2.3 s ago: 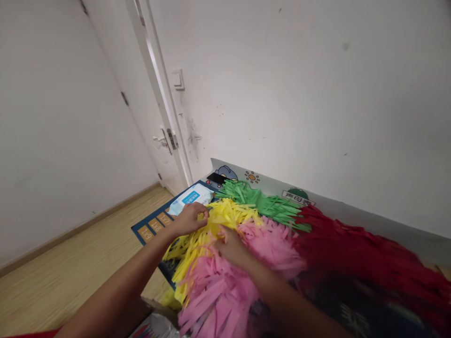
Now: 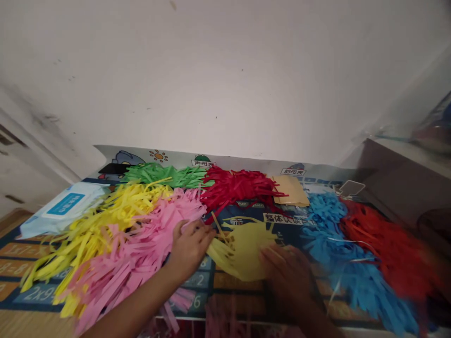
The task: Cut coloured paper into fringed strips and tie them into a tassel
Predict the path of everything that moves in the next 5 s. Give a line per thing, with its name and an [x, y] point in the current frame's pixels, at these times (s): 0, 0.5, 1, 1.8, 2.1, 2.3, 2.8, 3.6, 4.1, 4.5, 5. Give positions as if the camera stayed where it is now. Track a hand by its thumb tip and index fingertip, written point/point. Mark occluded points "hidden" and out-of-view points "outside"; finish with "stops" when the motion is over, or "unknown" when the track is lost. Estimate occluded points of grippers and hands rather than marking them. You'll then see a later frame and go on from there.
yellow fringed paper sheet: [248, 251] [250, 256] [234, 250] [233, 261] [233, 261] [236, 261] [237, 255] [232, 254] [234, 252] [234, 251] [228, 244]
left hand: [202, 236]/[214, 232] [242, 253]/[249, 245] [232, 285]/[241, 265] [217, 256]/[214, 266] [217, 259]/[214, 267] [220, 258]/[223, 256] [225, 264]/[223, 264] [216, 250]/[215, 259] [219, 255]/[225, 254] [226, 253]/[227, 255] [206, 247]/[217, 230]
right hand: [270, 264]/[256, 256] [266, 276]/[254, 265] [244, 278]/[236, 271] [245, 255]/[247, 259] [243, 255]/[245, 258] [251, 249]/[251, 248] [251, 255]/[247, 255] [247, 249]/[250, 256] [246, 254]/[245, 255] [242, 252]/[240, 253] [248, 247]/[242, 248]

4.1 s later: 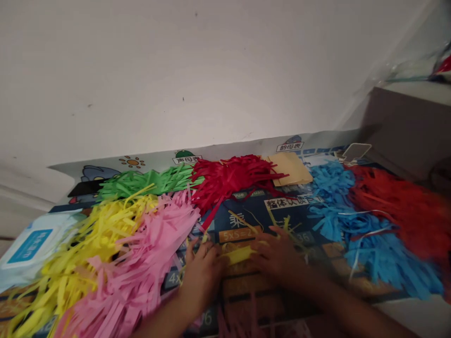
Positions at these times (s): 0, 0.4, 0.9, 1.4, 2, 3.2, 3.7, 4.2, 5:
yellow fringed paper sheet: [239, 254] [238, 254] [229, 252] [233, 259] [238, 263] [241, 264] [243, 263] [244, 260] [254, 309]
left hand: [223, 261]/[230, 259] [231, 258]/[231, 261] [205, 262]/[212, 241] [225, 269]/[228, 267] [221, 267]/[222, 272] [228, 270]/[232, 269] [227, 260]/[225, 266] [239, 263]/[240, 267] [244, 288]/[254, 288]
right hand: [253, 253]/[252, 254] [248, 253]/[246, 254] [252, 250]/[246, 252] [248, 265]/[241, 262] [257, 256]/[259, 260] [253, 261]/[255, 264] [259, 258]/[260, 260] unknown

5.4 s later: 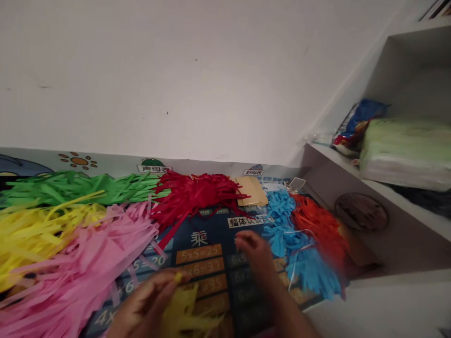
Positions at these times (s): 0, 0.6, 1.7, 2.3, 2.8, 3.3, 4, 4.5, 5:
yellow fringed paper sheet: [182, 308] [183, 315] outside outside outside outside outside [193, 333] [184, 319]
white string: [296, 258] [296, 258] [296, 258] [296, 258] [296, 258] [296, 258] [296, 258] [298, 262] [298, 268]
left hand: [174, 282]/[179, 285] [192, 284]/[192, 298] [195, 296]/[198, 298] [198, 296]/[203, 299] [201, 307]/[203, 305] [200, 308]/[201, 306] [202, 316]/[209, 318] unknown
right hand: [237, 241]/[235, 241] [248, 216]/[251, 216] [209, 290]/[213, 283] [205, 295]/[205, 293] [202, 300]/[204, 294] [203, 304]/[202, 306] [212, 309]/[208, 312] [300, 235]/[292, 232] [307, 228]/[301, 228]

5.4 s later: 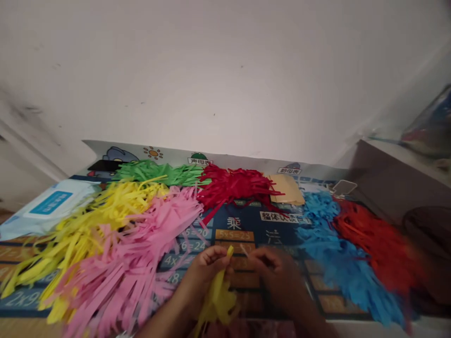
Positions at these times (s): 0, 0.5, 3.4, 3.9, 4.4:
yellow fringed paper sheet: [218, 294] [218, 296] [204, 314] stops
green fringed paper sheet: hidden hidden [167, 178] [177, 170] [191, 159]
white string: [271, 277] [291, 285] hidden [368, 253] [368, 253]
left hand: [234, 259]/[227, 256] [230, 261]/[225, 259] [168, 177]/[167, 172] unknown
right hand: [255, 252]/[252, 259] [238, 266]/[236, 275] unknown

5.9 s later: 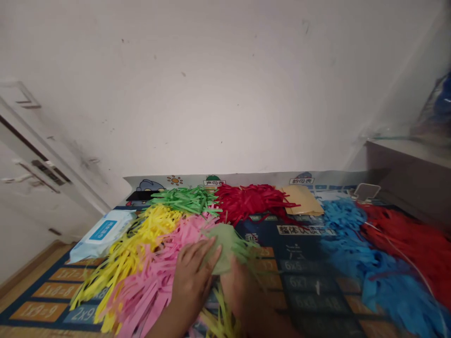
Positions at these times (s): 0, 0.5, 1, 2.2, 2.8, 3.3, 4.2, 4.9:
green fringed paper sheet: [224, 248] [268, 275] [261, 266] [266, 266] [260, 262] [258, 260] stops
left hand: [213, 265]/[224, 250] [264, 285]/[267, 272] [244, 273]/[247, 277] [249, 263]/[250, 265] [247, 266]/[248, 266] [244, 254]/[243, 261] [252, 259]/[249, 263] [244, 254]/[243, 260]

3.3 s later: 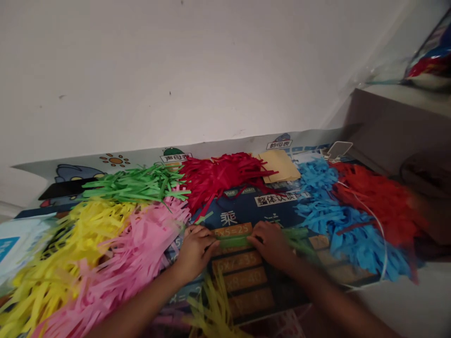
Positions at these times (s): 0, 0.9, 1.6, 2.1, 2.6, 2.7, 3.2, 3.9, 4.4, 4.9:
green fringed paper sheet: [234, 242] [237, 238] [234, 239] [235, 238] [234, 239] [231, 238] [240, 245] [242, 239] [270, 293] [255, 309]
left hand: [218, 240]/[218, 247] [227, 245]/[224, 248] [218, 240]/[218, 246] [225, 247]/[227, 247] [227, 242]/[227, 247] [226, 244]/[228, 247] [225, 250]/[226, 249] [235, 246]/[238, 249] [238, 283]/[256, 278] [247, 281]/[253, 282]
right hand: [248, 235]/[252, 241] [249, 236]/[249, 237] [251, 231]/[253, 234] [246, 239]/[246, 239] [239, 238]/[240, 237] [240, 241]/[239, 240] [254, 243]/[258, 244] [249, 243]/[249, 246] [253, 276]/[253, 282] [249, 271]/[248, 273]

